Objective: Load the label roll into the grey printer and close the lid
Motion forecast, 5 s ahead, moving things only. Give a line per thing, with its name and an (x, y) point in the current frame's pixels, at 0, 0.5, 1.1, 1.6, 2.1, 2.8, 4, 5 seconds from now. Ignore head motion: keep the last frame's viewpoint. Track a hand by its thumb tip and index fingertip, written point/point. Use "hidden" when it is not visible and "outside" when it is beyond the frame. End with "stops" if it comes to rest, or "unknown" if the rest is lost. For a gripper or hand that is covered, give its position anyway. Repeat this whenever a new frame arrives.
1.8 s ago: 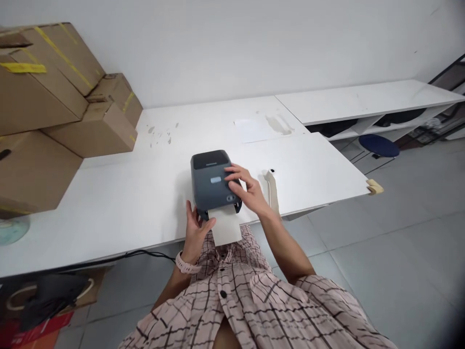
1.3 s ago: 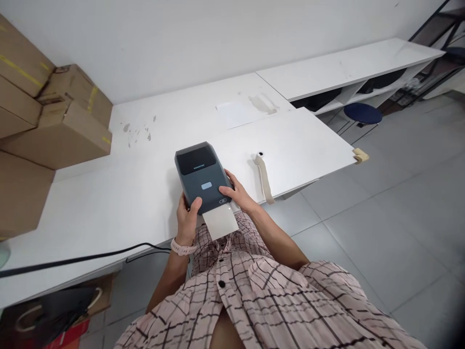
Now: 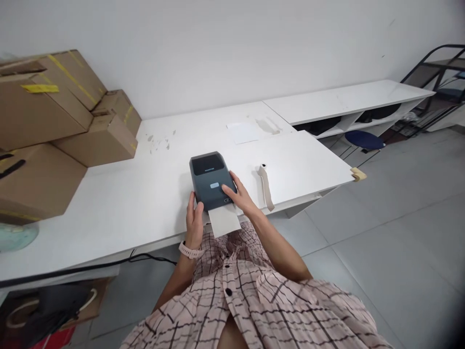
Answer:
grey label printer: (212, 180) (208, 169) (204, 163) stops
large white label roll: (209, 174) (209, 174) (207, 173) (224, 160) (245, 162) stops
small white label roll: (262, 171) (262, 171) (262, 171) (262, 171) (262, 171) (214, 169) (210, 182) (210, 182)
left hand: (200, 200)/(192, 190) (185, 181)/(186, 171) (199, 185)/(196, 176) (199, 185)/(195, 176) (199, 185)/(195, 175) (199, 185)/(195, 176) (204, 179)/(196, 171) (204, 179)/(197, 170)
right hand: (221, 185)/(228, 168) (231, 160)/(229, 147) (209, 179)/(197, 167) (229, 171)/(212, 147) (254, 165)/(248, 149) (218, 174)/(207, 166) (217, 227)/(210, 201) (231, 208)/(216, 200)

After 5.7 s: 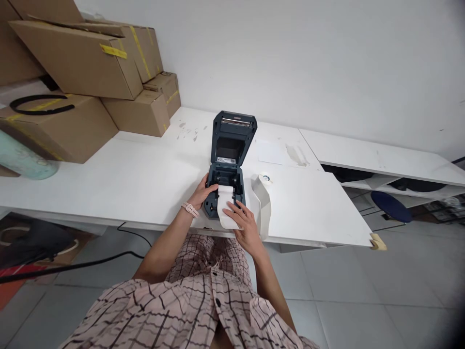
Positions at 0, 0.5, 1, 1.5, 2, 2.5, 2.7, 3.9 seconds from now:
grey label printer: (227, 171) (228, 168) (227, 183) (228, 186) (227, 187) (228, 187) (228, 186) (227, 171)
left hand: (220, 183)/(214, 171) (220, 216)/(207, 194) (204, 204)/(206, 192) (220, 196)/(215, 184) (207, 210)/(202, 209) (228, 227)/(221, 234) (215, 223)/(204, 235) (217, 184)/(213, 170)
right hand: (233, 222)/(223, 208) (256, 175)/(261, 145) (254, 161)/(249, 153) (240, 195)/(245, 185) (240, 196)/(246, 185) (239, 195)/(248, 181) (231, 192)/(246, 171) (239, 158)/(239, 152)

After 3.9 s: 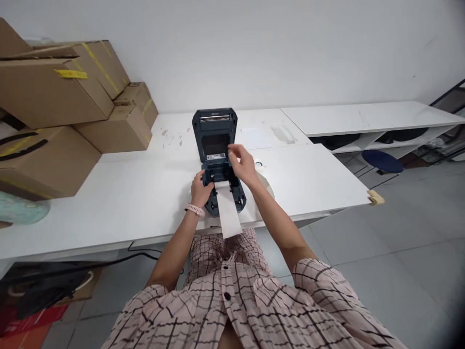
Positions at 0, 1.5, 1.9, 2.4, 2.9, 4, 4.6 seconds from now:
large white label roll: (258, 168) (258, 168) (258, 168) (241, 157) (218, 177) stops
small white label roll: (222, 185) (276, 177) stops
left hand: (213, 183)/(205, 170) (208, 184)/(202, 168) (208, 184)/(199, 167) (208, 185)/(199, 167) (207, 184)/(198, 168) (208, 181)/(203, 170) (191, 106)/(197, 106)
right hand: (226, 153)/(225, 146) (275, 182)/(274, 170) (262, 175)/(256, 160) (239, 165)/(235, 153) (216, 188)/(210, 174) (215, 217)/(215, 199) (225, 227)/(222, 211)

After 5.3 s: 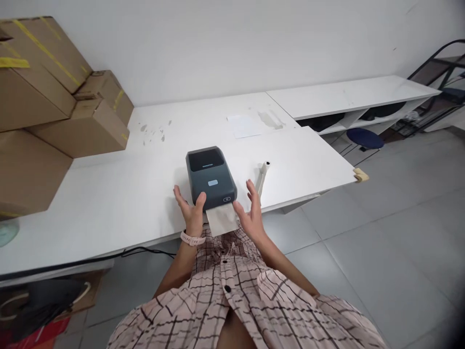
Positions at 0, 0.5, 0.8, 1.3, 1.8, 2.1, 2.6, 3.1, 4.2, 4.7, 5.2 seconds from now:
grey label printer: (211, 177) (211, 177) (211, 178) (211, 178) (210, 178) (211, 178) (207, 166) (204, 161) stops
large white label roll: (208, 173) (208, 173) (208, 173) (208, 173) (208, 173) (208, 173) (208, 173) (208, 173) (240, 152) (239, 158) (239, 158)
small white label roll: (266, 167) (266, 167) (266, 167) (266, 167) (266, 167) (266, 167) (266, 167) (266, 167) (266, 167) (265, 166) (209, 172)
left hand: (204, 191)/(178, 183) (204, 193)/(196, 183) (207, 215)/(197, 210) (220, 221)/(213, 236) (206, 200)/(189, 186) (198, 201)/(189, 187) (192, 177)/(182, 166) (198, 182)/(191, 173) stops
right hand: (235, 201)/(246, 181) (222, 186)/(230, 171) (222, 184)/(231, 169) (219, 183)/(229, 164) (215, 182)/(223, 154) (230, 183)/(231, 170) (219, 138)/(226, 120) (207, 118)/(214, 91) (239, 158)/(238, 142) (269, 169)/(264, 162) (208, 176)/(195, 168)

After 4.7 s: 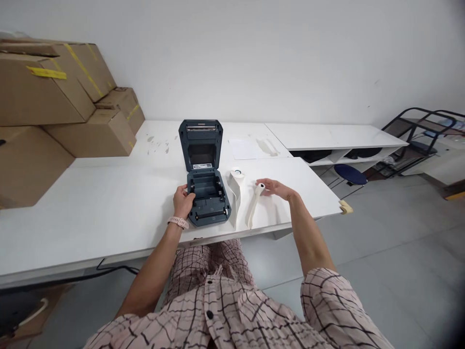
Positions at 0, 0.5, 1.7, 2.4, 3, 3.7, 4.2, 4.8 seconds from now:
grey label printer: (205, 175) (205, 175) (205, 175) (206, 180) (208, 194) (208, 194) (208, 194) (208, 189)
small white label roll: (259, 188) (208, 186) (207, 194) stops
left hand: (193, 195)/(189, 186) (194, 195)/(190, 186) (204, 202)/(195, 190) (209, 219)/(191, 202) (199, 203)/(196, 195) (207, 229)/(204, 237) (201, 227)/(202, 244) (179, 191)/(182, 180)
right hand: (263, 191)/(258, 184) (206, 190)/(194, 182) (210, 244)/(200, 215) (225, 127)/(214, 127) (219, 198)/(224, 186) (219, 199)/(223, 186) (211, 196)/(225, 176) (238, 175)/(227, 168)

